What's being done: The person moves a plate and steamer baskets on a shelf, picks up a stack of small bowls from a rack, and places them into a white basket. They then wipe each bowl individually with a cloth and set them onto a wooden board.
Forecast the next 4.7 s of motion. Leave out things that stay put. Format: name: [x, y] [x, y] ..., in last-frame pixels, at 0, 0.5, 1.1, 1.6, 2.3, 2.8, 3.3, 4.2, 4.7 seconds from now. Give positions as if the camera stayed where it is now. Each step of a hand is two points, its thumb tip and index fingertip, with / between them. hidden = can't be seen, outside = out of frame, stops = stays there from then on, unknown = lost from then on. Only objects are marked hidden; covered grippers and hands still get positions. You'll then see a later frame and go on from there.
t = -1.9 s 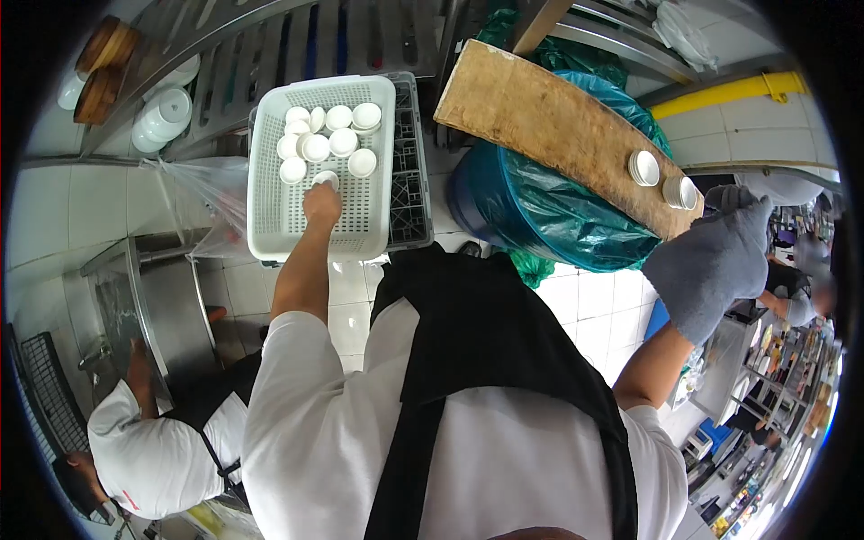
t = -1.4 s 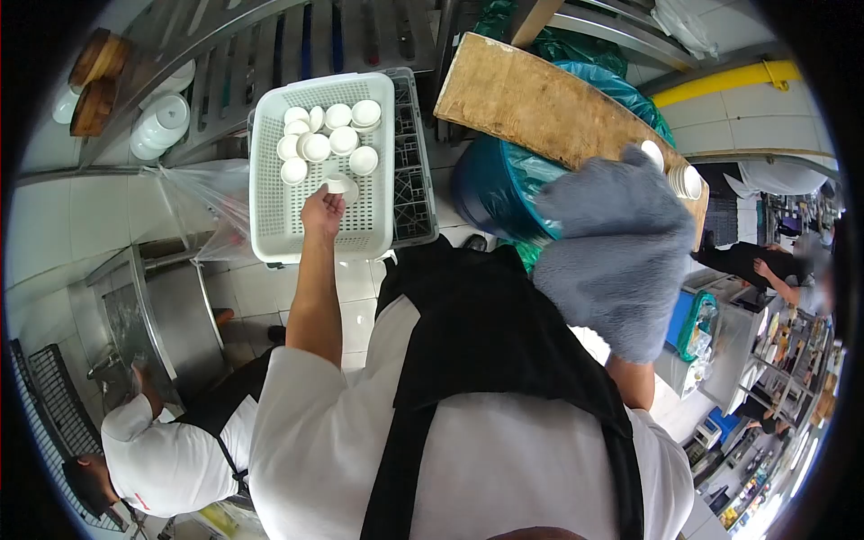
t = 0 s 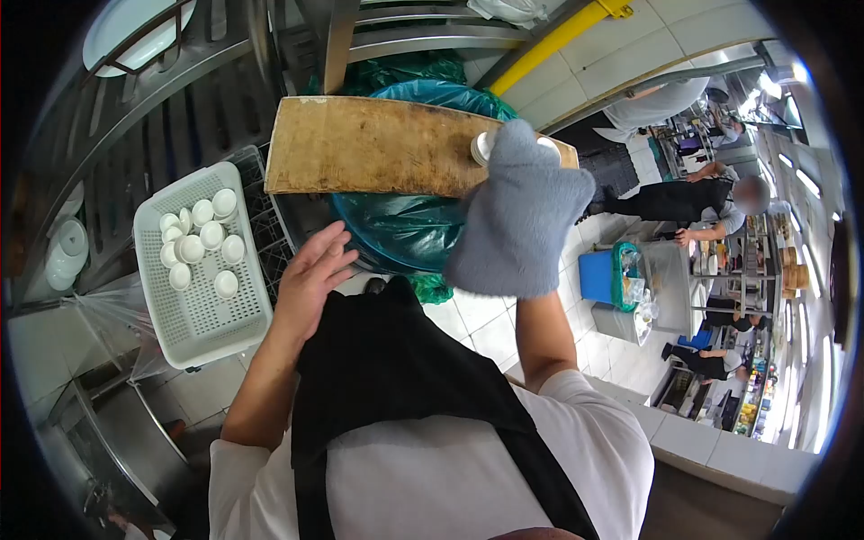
gray cloth: [520, 216] [531, 193] [446, 244] [317, 261] [409, 253] [525, 192] [526, 213] [321, 268] [343, 249]
small white bowl: [225, 283] [225, 283] [214, 290] [183, 290] [342, 238] hidden hidden hidden hidden
small white bowl: [234, 248] [234, 248] [234, 248] [234, 248] [234, 248] [234, 248] [231, 249] [229, 258] [275, 226]
left hand: [334, 241]/[341, 223] [264, 274]/[254, 265] [228, 287]/[225, 286] [227, 255]/[233, 250] [324, 235]/[328, 201] [348, 265]/[345, 237] [240, 265]/[236, 261] [207, 263]/[216, 259] [291, 276]/[266, 228]
right hand: [499, 173]/[504, 158] [507, 150]/[509, 145] [431, 172]/[419, 140] [275, 253]/[264, 228] [364, 238]/[360, 198] [501, 158]/[505, 143] [516, 157]/[512, 137] [268, 239]/[276, 200] [298, 229]/[301, 206]

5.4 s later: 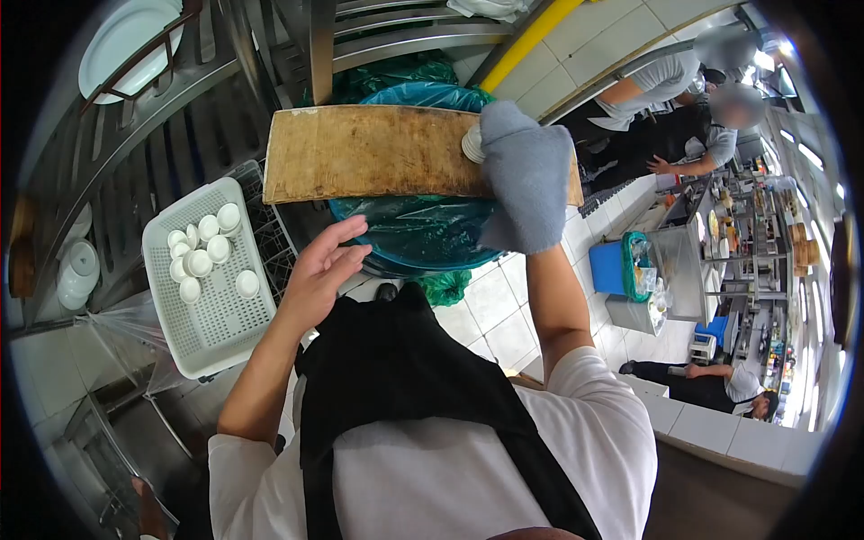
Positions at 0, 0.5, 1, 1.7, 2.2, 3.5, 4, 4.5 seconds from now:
gray cloth: [524, 178] [586, 189] [619, 271] [615, 264] [563, 251] [342, 237] [387, 216] [459, 176]
stack of small white bowls: [474, 143] [490, 141] [492, 146] [504, 145] [513, 137] [499, 136] stops
small white bowl: [247, 283] [247, 283] [247, 283] [247, 283] [247, 283] [248, 236] [324, 186] [372, 163]
left hand: [357, 245]/[363, 216] [482, 162]/[479, 118] [491, 165]/[508, 131] [507, 158]/[514, 129] [513, 170]/[507, 106] [222, 235]/[229, 232] [349, 215]/[321, 165] [390, 246]/[381, 217]
right hand: [506, 138]/[506, 127] [610, 134]/[600, 134] [611, 233]/[620, 229] [593, 241]/[610, 226] [498, 241]/[508, 188] [315, 239]/[294, 187] [346, 192]/[361, 173] [424, 144]/[433, 140]

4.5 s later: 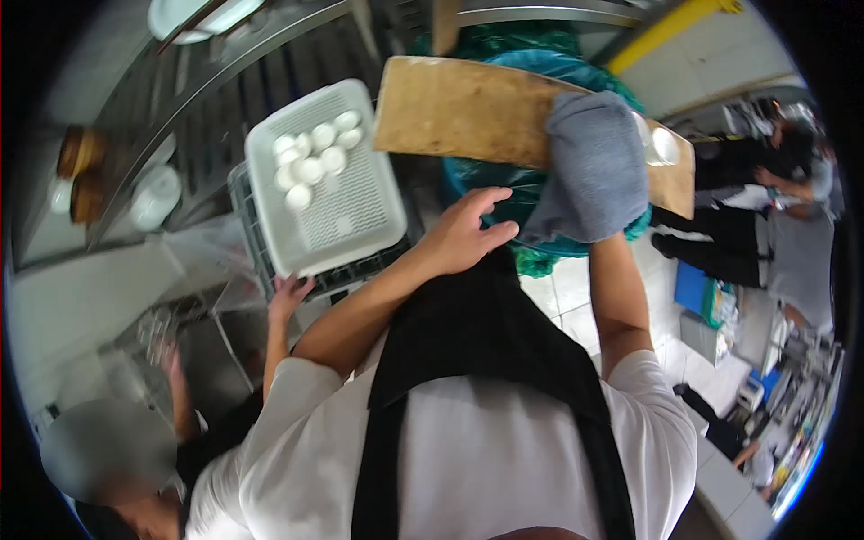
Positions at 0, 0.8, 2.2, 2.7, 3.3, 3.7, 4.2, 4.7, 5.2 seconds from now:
gray cloth: [594, 169] [633, 199] [589, 240] [590, 229] [600, 226] [591, 235] [563, 238] [540, 217] [561, 204]
white perforated plastic basket: [325, 180] [335, 183] [346, 195] stops
small white bowl: [505, 128] [564, 115] stops
small white bowl: [332, 159] [332, 159] [332, 159] [332, 159] [353, 191] [358, 197] [355, 199] [389, 198] [493, 163]
left hand: [508, 222]/[503, 188] [392, 246]/[395, 234] [425, 219]/[399, 189] [443, 218]/[411, 194] [362, 201]/[354, 198] [363, 194]/[361, 187] [357, 201]/[350, 202] [364, 199]/[371, 194] [516, 207]/[500, 156]
right hand: [563, 125]/[573, 123] [611, 148]/[612, 138] [564, 204]/[568, 190] [560, 208]/[565, 185] [561, 208]/[573, 178] [558, 208]/[571, 185] [534, 216]/[549, 168] [505, 194]/[506, 153] [530, 170]/[543, 146]

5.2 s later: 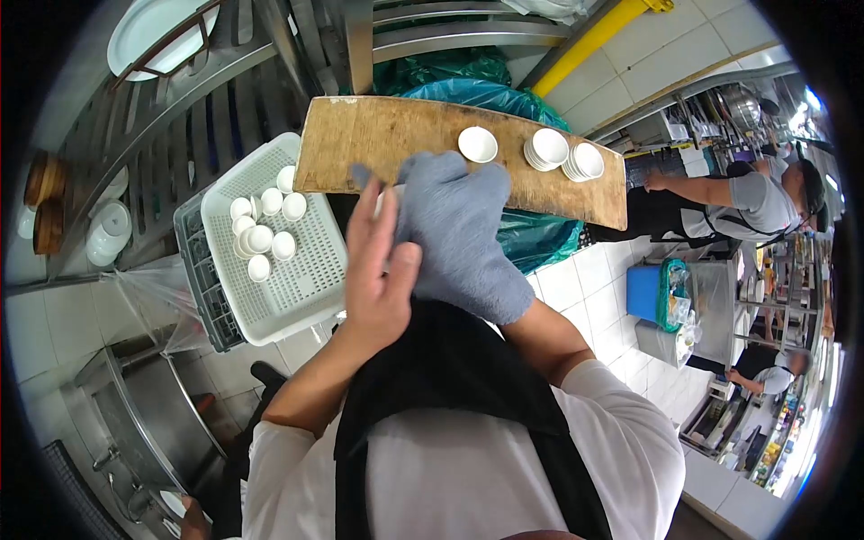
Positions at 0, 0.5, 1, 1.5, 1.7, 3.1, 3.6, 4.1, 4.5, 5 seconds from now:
gray cloth: [456, 232] [511, 241] [484, 196] [522, 218] [496, 235] [466, 257] [505, 189] [535, 215] [509, 234] [445, 255]
small white bowl: [391, 198] [471, 171] [458, 145] [473, 146] [473, 146] [473, 146] hidden hidden hidden hidden
small white bowl: [283, 244] [283, 244] [283, 244] [285, 252] [283, 255] [409, 205] [448, 167] [476, 140] stops
small white bowl: hidden hidden hidden hidden hidden [279, 264] [279, 264] [279, 264] [282, 263] [291, 246]
left hand: [402, 240]/[384, 191] [435, 234]/[431, 201] [339, 257]/[329, 243] [294, 255]/[291, 253] [295, 260]/[291, 258] [408, 233]/[399, 192] [371, 266]/[348, 236] [362, 276]/[331, 246] [295, 265]/[287, 263] [280, 248]/[286, 245]
right hand: [424, 201]/[433, 176] [503, 205]/[511, 180] [465, 147]/[479, 144] [503, 153]/[498, 135] [464, 182]/[459, 156] [431, 220]/[433, 202] [485, 153]/[481, 141] [512, 147]/[517, 128] [479, 162]/[482, 136] [421, 233]/[411, 206]

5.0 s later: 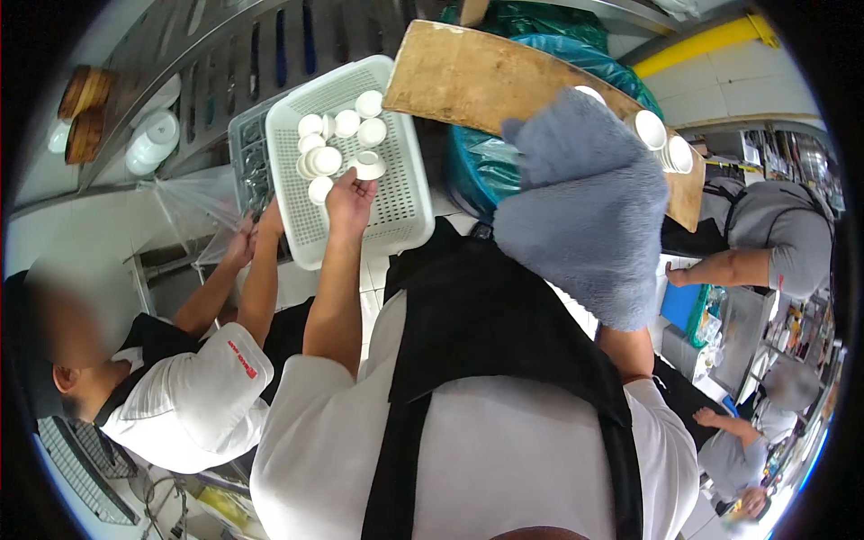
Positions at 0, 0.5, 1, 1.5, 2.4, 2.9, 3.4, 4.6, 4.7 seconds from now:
gray cloth: [587, 209] [550, 181] [589, 208] [613, 163] [643, 210] [545, 201] [568, 216] [690, 191] [694, 197]
small white bowl: [367, 166] [489, 152] [516, 149] [571, 106] [599, 105] [599, 105] [599, 105] hidden hidden
small white bowl: [320, 190] [320, 190] [320, 190] [320, 190] [339, 195] [494, 163] [509, 138] [603, 106] [603, 106]
small white bowl: hidden hidden hidden hidden hidden [359, 209] [359, 209] [337, 197] [338, 196]
left hand: [353, 166]/[359, 164] [479, 167]/[484, 148] [486, 144]/[517, 121] [379, 188]/[366, 178] [337, 190]/[334, 189] [487, 184]/[493, 174] [508, 152]/[494, 118] [348, 206]/[342, 200] [348, 199]/[342, 196]
right hand: [565, 179]/[565, 149] [522, 150]/[546, 127] [550, 176]/[565, 162] [600, 103]/[607, 103] [613, 143]/[636, 147] [507, 162]/[529, 145] [523, 172]/[535, 161] [662, 138]/[694, 106] [645, 159]/[676, 127]

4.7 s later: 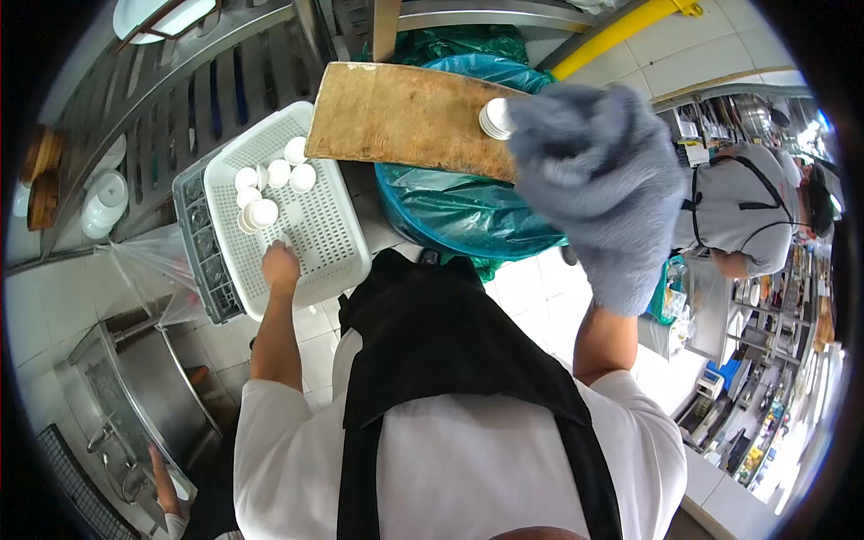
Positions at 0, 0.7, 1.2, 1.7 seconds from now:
gray cloth: [601, 189] [478, 220] [500, 212] [561, 179]
small white bowl: [279, 244] [409, 177] [434, 168] hidden
left hand: [289, 247]/[284, 244] [408, 189]/[418, 182] [463, 210]/[418, 143] [464, 180]/[441, 144]
right hand: [543, 163]/[571, 123] [473, 157]/[488, 151] [446, 175]/[464, 156] [518, 144]/[531, 132]

